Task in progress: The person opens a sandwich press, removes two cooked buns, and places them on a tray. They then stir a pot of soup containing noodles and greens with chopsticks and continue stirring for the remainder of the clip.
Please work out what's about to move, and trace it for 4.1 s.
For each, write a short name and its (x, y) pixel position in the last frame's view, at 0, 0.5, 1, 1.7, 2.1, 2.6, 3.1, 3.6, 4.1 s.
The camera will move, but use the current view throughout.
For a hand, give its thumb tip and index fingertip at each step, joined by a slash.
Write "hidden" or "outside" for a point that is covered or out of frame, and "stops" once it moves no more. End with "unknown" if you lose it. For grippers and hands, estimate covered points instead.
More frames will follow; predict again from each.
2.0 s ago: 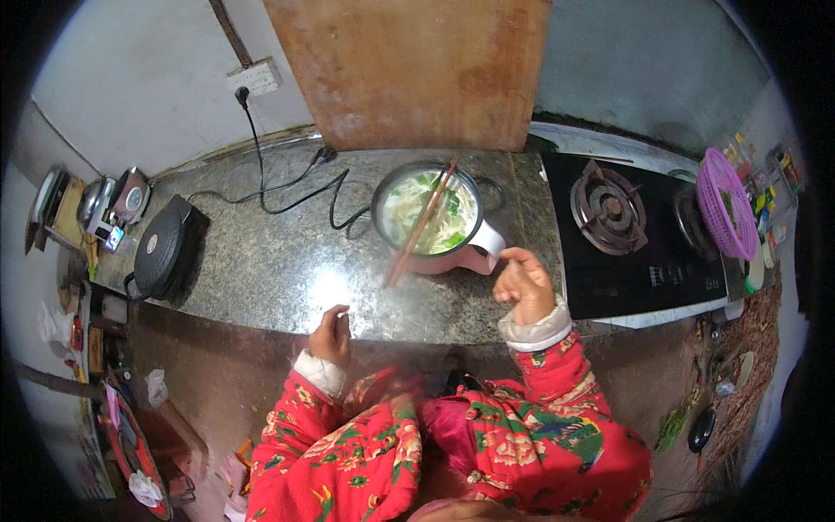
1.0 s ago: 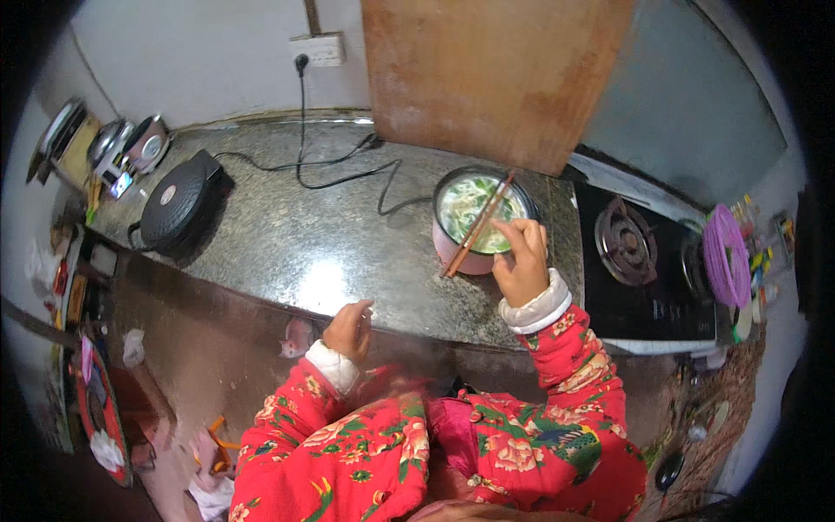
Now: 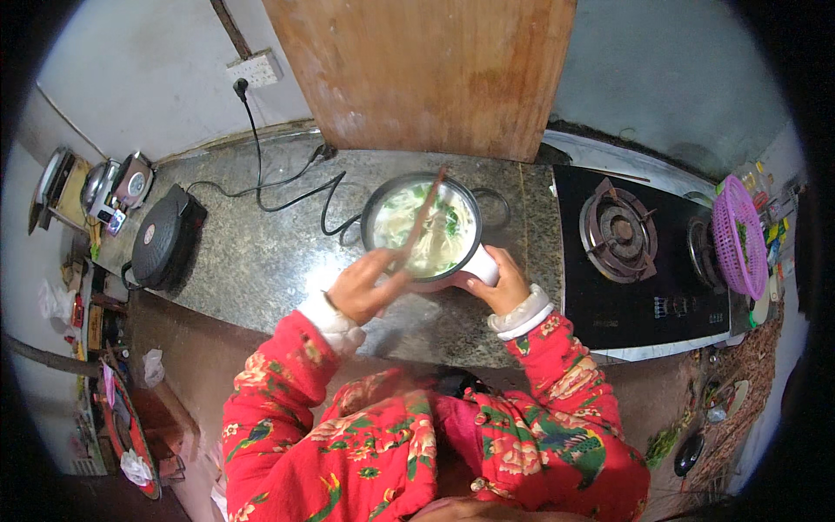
brown wooden chopsticks: (417, 224) (398, 239) (319, 227) (379, 254) (387, 217) (311, 248) (404, 233) (353, 190) (345, 245)
left hand: (394, 283)/(406, 268) (368, 236)/(375, 234) (268, 231)/(278, 229) (341, 247)/(349, 247) (353, 213)/(359, 212) (285, 241)/(290, 244) (390, 213)/(387, 222) (316, 176)/(326, 183) (303, 221)/(312, 229)
right hand: (469, 282)/(484, 245) (457, 278)/(470, 254) stops

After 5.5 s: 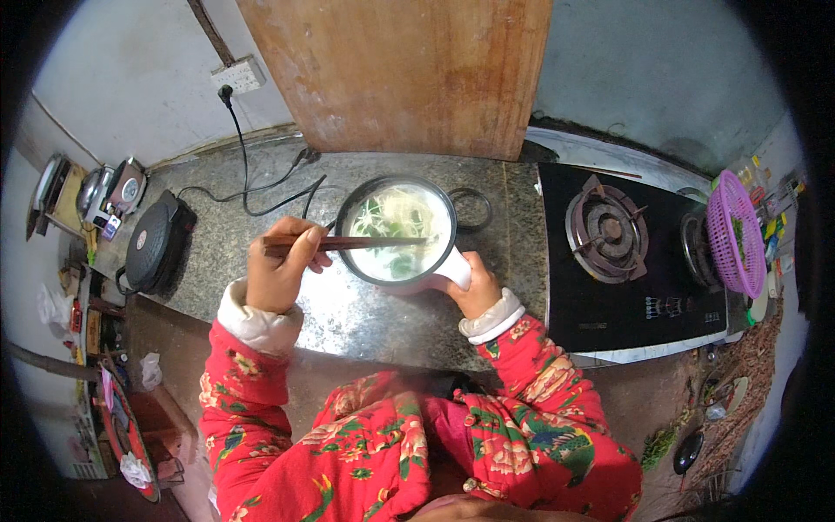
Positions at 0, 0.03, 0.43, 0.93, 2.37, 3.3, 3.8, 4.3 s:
brown wooden chopsticks: (344, 243) (341, 246) (276, 245) hidden (469, 176) (500, 148) (468, 167) (488, 155)
pink electric pot of noodle soup: (397, 232) (396, 233) (397, 233) (378, 232) stops
left hand: (311, 228)/(318, 232) (306, 232)/(313, 236) (229, 236)/(240, 240) (389, 272)/(391, 252) (359, 427)/(352, 429) unknown
right hand: (444, 278)/(455, 256) (444, 278)/(455, 257) (436, 280)/(455, 260) (389, 276)/(389, 234) (452, 163)/(450, 176) (491, 121)/(488, 139) (446, 150)/(447, 164) (467, 135)/(469, 152)

